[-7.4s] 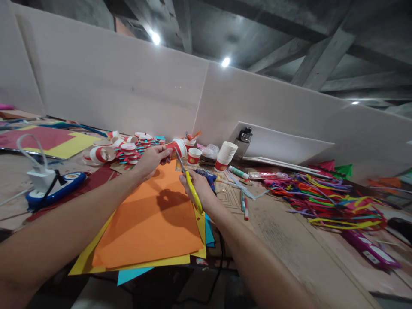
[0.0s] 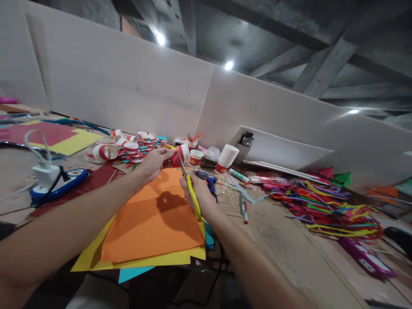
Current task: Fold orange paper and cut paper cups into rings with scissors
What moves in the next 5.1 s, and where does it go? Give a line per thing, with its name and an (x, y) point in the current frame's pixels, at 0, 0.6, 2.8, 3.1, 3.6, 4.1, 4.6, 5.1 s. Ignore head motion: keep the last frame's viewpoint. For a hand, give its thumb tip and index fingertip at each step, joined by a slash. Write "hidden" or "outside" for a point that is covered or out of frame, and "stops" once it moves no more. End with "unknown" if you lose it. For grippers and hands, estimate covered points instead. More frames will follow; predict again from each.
yellow-handled scissors: (190, 185) (191, 184) hidden (202, 173) (202, 172) (204, 172) (204, 173) (208, 170)
red and white paper cup: (180, 155) (181, 155) (182, 169) (185, 169) (181, 173) (178, 165) (178, 161) (185, 164)
left hand: (178, 150)/(174, 155) (175, 150)/(175, 153) (184, 160)/(182, 166) (188, 165)/(188, 159) (191, 172)/(187, 172) (188, 169)/(185, 173) (186, 168)/(180, 169) (180, 171)/(177, 172)

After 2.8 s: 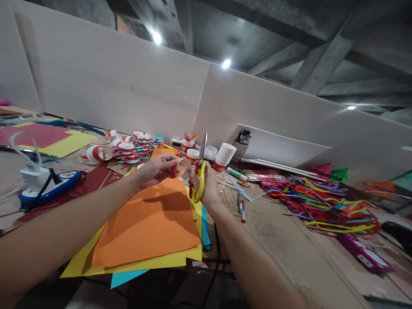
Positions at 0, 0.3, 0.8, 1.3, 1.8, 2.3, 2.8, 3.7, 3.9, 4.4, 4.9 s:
yellow-handled scissors: hidden (198, 172) (197, 171) (199, 171) (200, 172) (203, 169) stops
red and white paper cup: (176, 169) (180, 168) (176, 173) (172, 164) (173, 161) (181, 163) (183, 165) (187, 168) (189, 168) (186, 169) (180, 173)
left hand: (178, 159)/(177, 165) (183, 165)/(184, 158) (186, 171)/(182, 172) (182, 169)/(180, 172) (181, 167)/(176, 169) (175, 170)/(173, 172) (178, 157)/(181, 162) (181, 161)/(184, 160) (183, 167)/(186, 168) (184, 169)/(182, 171) (183, 167)/(180, 172)

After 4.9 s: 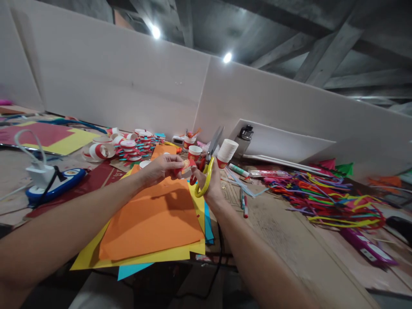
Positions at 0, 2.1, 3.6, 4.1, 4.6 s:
yellow-handled scissors: (207, 166) (193, 172) (183, 174) stops
red and white paper cup: (182, 169) (166, 155) (162, 152) (162, 154) (161, 150)
curled red and white paper cup strip: hidden hidden (165, 163) (170, 166) (179, 178)
left hand: (185, 164)/(182, 168) (175, 150)/(172, 149) (168, 145)/(168, 144) (167, 145)/(167, 143) (166, 142)/(166, 141)
right hand: (190, 165)/(202, 159) (183, 168)/(186, 164) (180, 177)/(180, 171) (181, 177)/(180, 172) (185, 178)/(181, 175)

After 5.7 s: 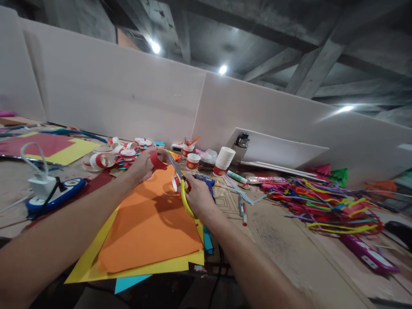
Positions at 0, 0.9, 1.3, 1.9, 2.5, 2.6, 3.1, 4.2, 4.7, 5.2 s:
right hand: (182, 186)/(180, 182) (184, 186)/(181, 183) (182, 185)/(181, 176) (182, 185)/(181, 181) (183, 184)/(182, 177) (183, 184)/(182, 178) (182, 183)/(183, 175) (183, 183)/(182, 176) (182, 184)/(183, 182) (184, 183)/(181, 173)

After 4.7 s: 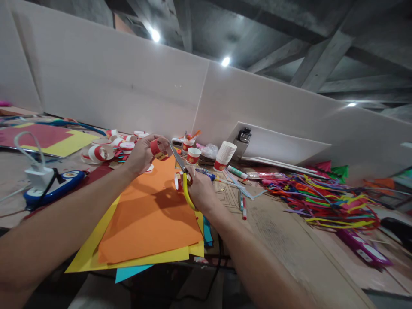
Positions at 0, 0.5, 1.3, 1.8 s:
left hand: (169, 144)/(167, 145) (171, 148)/(168, 150) (174, 150)/(172, 153) unknown
right hand: (183, 177)/(184, 176) (185, 177)/(182, 167) (183, 177)/(183, 169) (184, 178)/(183, 171)

